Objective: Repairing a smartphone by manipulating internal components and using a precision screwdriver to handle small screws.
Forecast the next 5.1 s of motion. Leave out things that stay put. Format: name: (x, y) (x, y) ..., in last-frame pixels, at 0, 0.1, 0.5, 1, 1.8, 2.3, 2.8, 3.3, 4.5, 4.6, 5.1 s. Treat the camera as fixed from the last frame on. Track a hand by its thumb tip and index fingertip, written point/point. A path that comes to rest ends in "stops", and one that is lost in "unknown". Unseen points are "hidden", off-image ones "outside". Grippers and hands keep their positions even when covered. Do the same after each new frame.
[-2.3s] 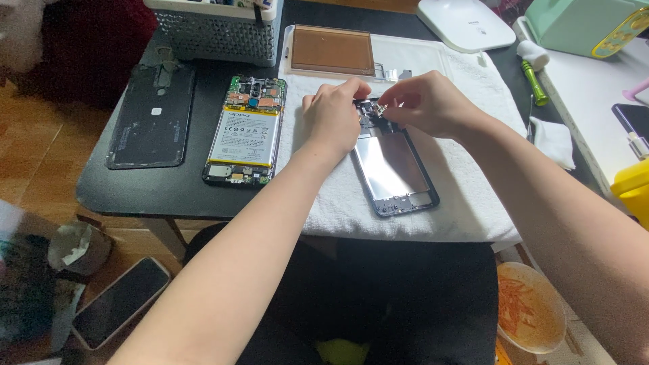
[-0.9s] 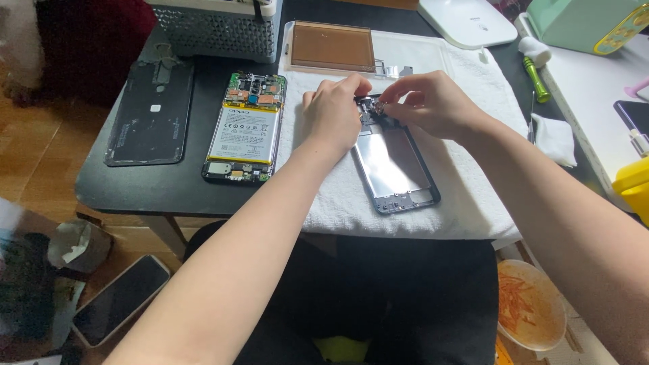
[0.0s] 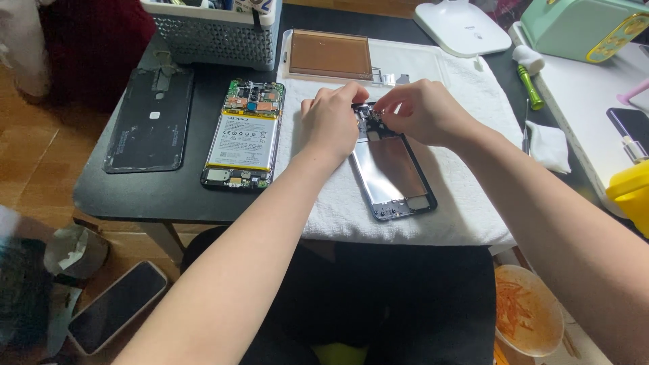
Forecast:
black phone frame with silver plate: (391, 165) (391, 165) (391, 165) (391, 165) (392, 166) (390, 166) (391, 165) (391, 166) (376, 128) (382, 126) (378, 134)
left hand: (344, 111)/(363, 103) (344, 111)/(363, 102) (344, 111)/(362, 102) (344, 110)/(362, 104) (345, 111)/(364, 103) (347, 112)/(364, 104) (347, 114)/(364, 104) (350, 111)/(368, 100) (380, 76)/(393, 59) (393, 75)/(412, 70) (424, 136)/(423, 109)
right hand: (384, 120)/(379, 107) (384, 122)/(379, 108) (383, 122)/(379, 108) (382, 119)/(379, 106) (381, 121)/(380, 108) (380, 122)/(378, 111) (378, 124)/(374, 108) (379, 117)/(376, 105) (423, 110)/(434, 115) (427, 118)/(440, 128) (426, 149)/(446, 157)

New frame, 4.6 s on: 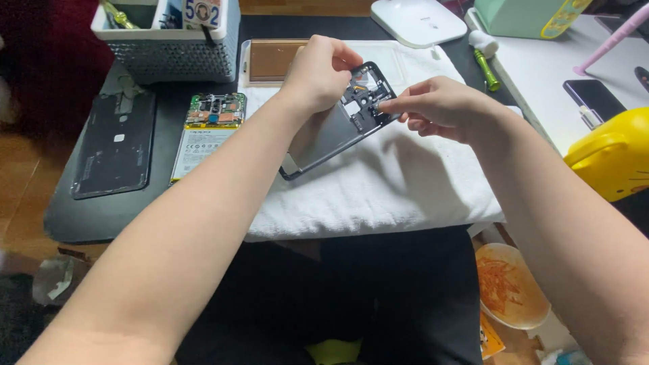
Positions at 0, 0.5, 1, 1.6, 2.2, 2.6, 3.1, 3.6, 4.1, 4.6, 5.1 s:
thin silver precision screwdriver: hidden hidden (419, 126) (420, 113) (419, 117) stops
left hand: (343, 73)/(361, 66) (384, 128)/(380, 102) (374, 99)/(372, 85) (237, 81)/(259, 73) (232, 78)/(244, 80) (239, 77)/(248, 80) (242, 81)/(251, 78) (241, 82)/(250, 77) (248, 82)/(258, 75) (248, 81)/(254, 75) (241, 79)/(251, 80)
right hand: (378, 111)/(393, 119) (386, 140)/(407, 146) (424, 130)/(425, 123) (408, 108)/(412, 110) (411, 120)/(406, 117) (409, 122)/(405, 120) stops

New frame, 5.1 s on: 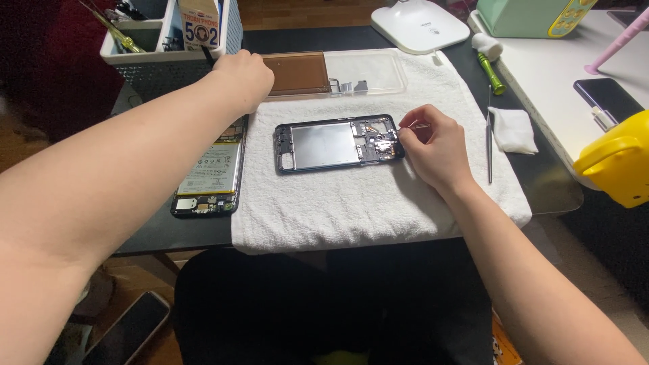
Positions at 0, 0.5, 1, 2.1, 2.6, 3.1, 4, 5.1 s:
left hand: (243, 91)/(253, 92) (245, 94)/(263, 88) (246, 93)/(260, 87) (244, 100)/(261, 84) (233, 91)/(250, 81) (229, 97)/(250, 88) (234, 89)/(246, 91) (259, 82)/(263, 79)

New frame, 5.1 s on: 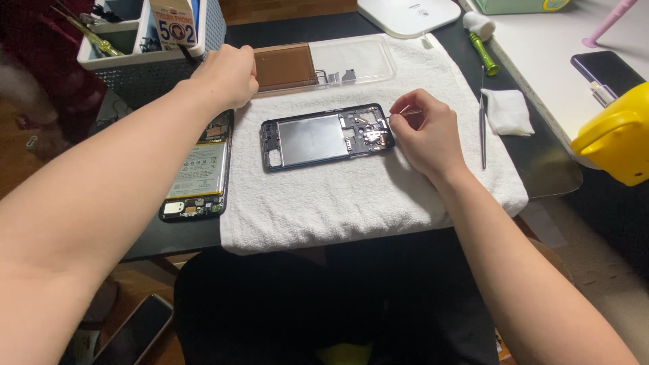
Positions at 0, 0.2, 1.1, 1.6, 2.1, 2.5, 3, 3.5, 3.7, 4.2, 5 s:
thin silver precision screwdriver: (405, 112) (404, 112) (404, 111) (342, 109) (340, 111) (341, 110) (336, 115) stops
left hand: (244, 79)/(248, 76) (247, 78)/(250, 79) (259, 95)/(260, 88) (319, 127)/(314, 118) (320, 130)/(317, 123) (318, 131)/(316, 125) (319, 132)/(316, 124) (318, 133)/(316, 127) (317, 132)/(312, 125) (316, 133)/(309, 123) (317, 135)/(310, 119)
right hand: (396, 118)/(391, 117) (397, 117)/(392, 116) (396, 115)/(392, 112) (328, 104)/(328, 116) (325, 104)/(327, 116) (326, 102)/(328, 113) (317, 113)/(320, 118) (319, 120)/(320, 121) (321, 119)/(320, 121) (316, 120)/(322, 117) (321, 114)/(320, 126)

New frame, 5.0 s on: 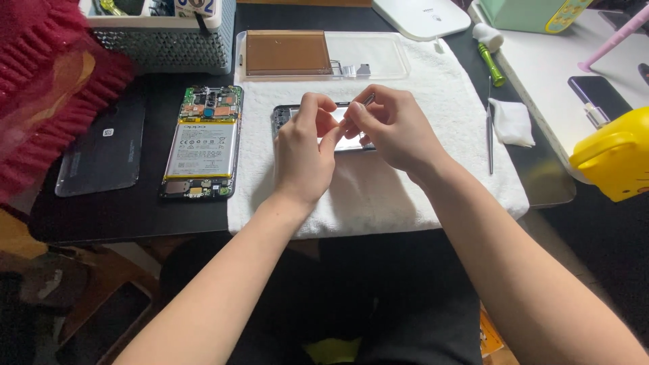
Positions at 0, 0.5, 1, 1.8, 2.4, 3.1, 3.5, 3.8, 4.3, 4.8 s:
thin silver precision screwdriver: (360, 106) (367, 110) (416, 99) (409, 108) (406, 116) (405, 116) (402, 117) (399, 117) hidden hidden
left hand: (337, 128)/(334, 110) (350, 131)/(341, 117) (378, 117)/(374, 107) (374, 119)/(380, 95) (382, 126)/(387, 95) (383, 127)/(388, 100) (384, 128)/(387, 101) (383, 128)/(387, 103) (384, 129)/(387, 107) (383, 127)/(387, 109)
right hand: (347, 106)/(342, 119) (354, 110)/(350, 120) (406, 96)/(410, 105) (402, 111)/(396, 113) (402, 116)/(396, 115) (396, 119)/(395, 119) (398, 120)/(403, 122) (396, 117)/(409, 125) (405, 118)/(410, 113) (394, 118)/(416, 123)

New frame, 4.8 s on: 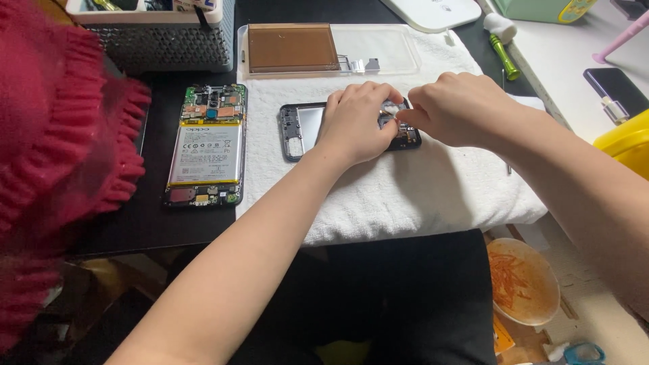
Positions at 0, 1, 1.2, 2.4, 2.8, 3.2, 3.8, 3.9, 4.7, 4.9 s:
thin silver precision screwdriver: hidden hidden hidden (444, 128) (445, 129) (445, 129) (446, 128) (446, 127) outside (605, 124)
left hand: (396, 123)/(400, 104) (398, 122)/(399, 106) (396, 123)/(401, 105) (239, 71)/(253, 57) (232, 65)/(255, 67) (232, 62)/(242, 71) (233, 64)/(235, 69) (232, 61)/(237, 64) (366, 108)/(367, 103) (378, 111)/(375, 107)
right hand: (408, 114)/(431, 118) (404, 118)/(413, 114) (404, 116)/(416, 110) (433, 113)/(438, 134) (433, 115)/(439, 135) (433, 114)/(442, 137) (434, 115)/(439, 135) (434, 115)/(439, 134) outside (589, 112)/(608, 115)

